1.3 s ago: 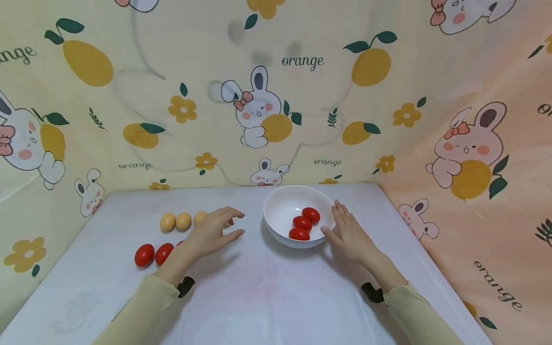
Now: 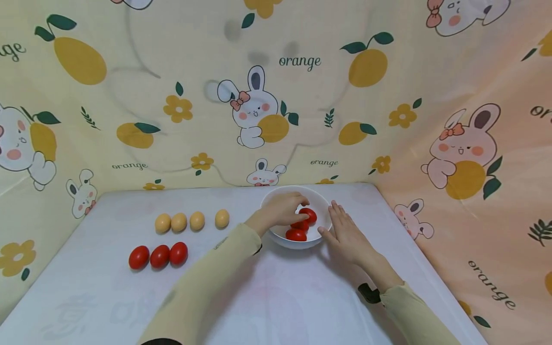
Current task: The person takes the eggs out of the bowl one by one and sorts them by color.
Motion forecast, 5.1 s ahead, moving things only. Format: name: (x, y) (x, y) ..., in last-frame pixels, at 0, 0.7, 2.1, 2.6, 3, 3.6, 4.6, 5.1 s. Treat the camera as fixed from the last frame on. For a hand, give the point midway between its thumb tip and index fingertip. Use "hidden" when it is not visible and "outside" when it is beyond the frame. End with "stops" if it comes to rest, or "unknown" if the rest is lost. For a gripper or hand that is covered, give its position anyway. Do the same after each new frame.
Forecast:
red egg: (308, 216) (310, 216) (302, 213) (300, 208) (289, 207) (261, 219) (207, 245) (196, 251)
left hand: (313, 212) (318, 216) (312, 215) (309, 209) (296, 208) (269, 220) (216, 245) (206, 251)

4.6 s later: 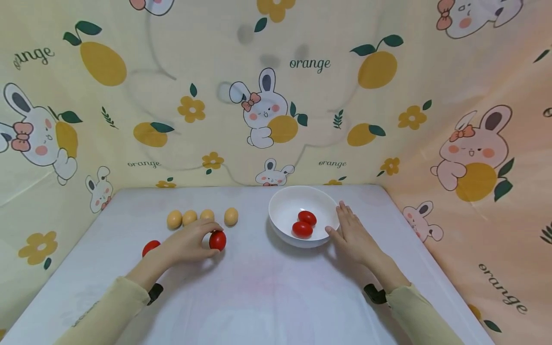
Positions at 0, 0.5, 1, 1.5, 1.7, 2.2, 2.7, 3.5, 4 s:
red egg: (217, 241) (207, 246) stops
left hand: (226, 242) (216, 247) (214, 247) (215, 247) (217, 244) (237, 231) (267, 219) (306, 211) (315, 214)

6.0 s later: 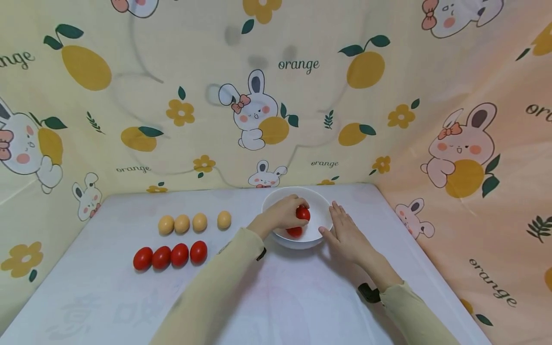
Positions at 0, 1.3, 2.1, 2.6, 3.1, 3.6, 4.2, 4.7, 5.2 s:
red egg: (303, 214) (282, 212) (255, 226) (236, 235) (225, 244) (220, 248) (217, 250) (216, 250) (213, 247)
left hand: (313, 216) (292, 214) (265, 227) (246, 237) (235, 245) (230, 249) (228, 250) (228, 249) (236, 239)

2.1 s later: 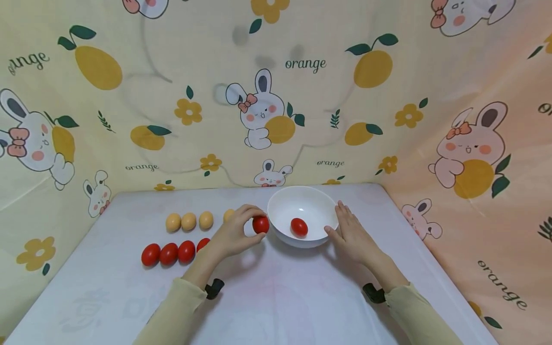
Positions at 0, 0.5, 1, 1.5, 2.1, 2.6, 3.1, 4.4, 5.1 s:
red egg: (260, 224) (242, 233) (231, 242) (226, 246) (223, 248) stops
left hand: (271, 225) (252, 236) (240, 243) (236, 247) (234, 248) (233, 247) (241, 238) (289, 215) (307, 215)

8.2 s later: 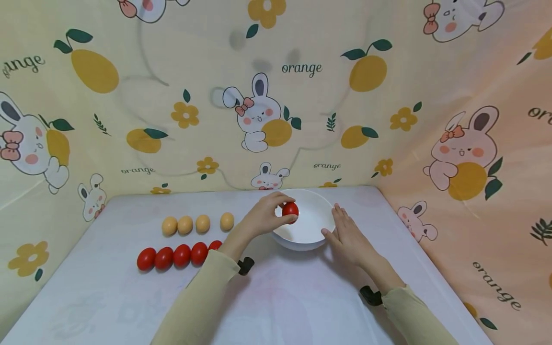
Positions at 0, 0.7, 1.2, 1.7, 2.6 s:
red egg: (290, 212) (263, 217) (244, 230) (236, 240) (232, 247)
left hand: (301, 210) (273, 215) (256, 228) (248, 238) (244, 246)

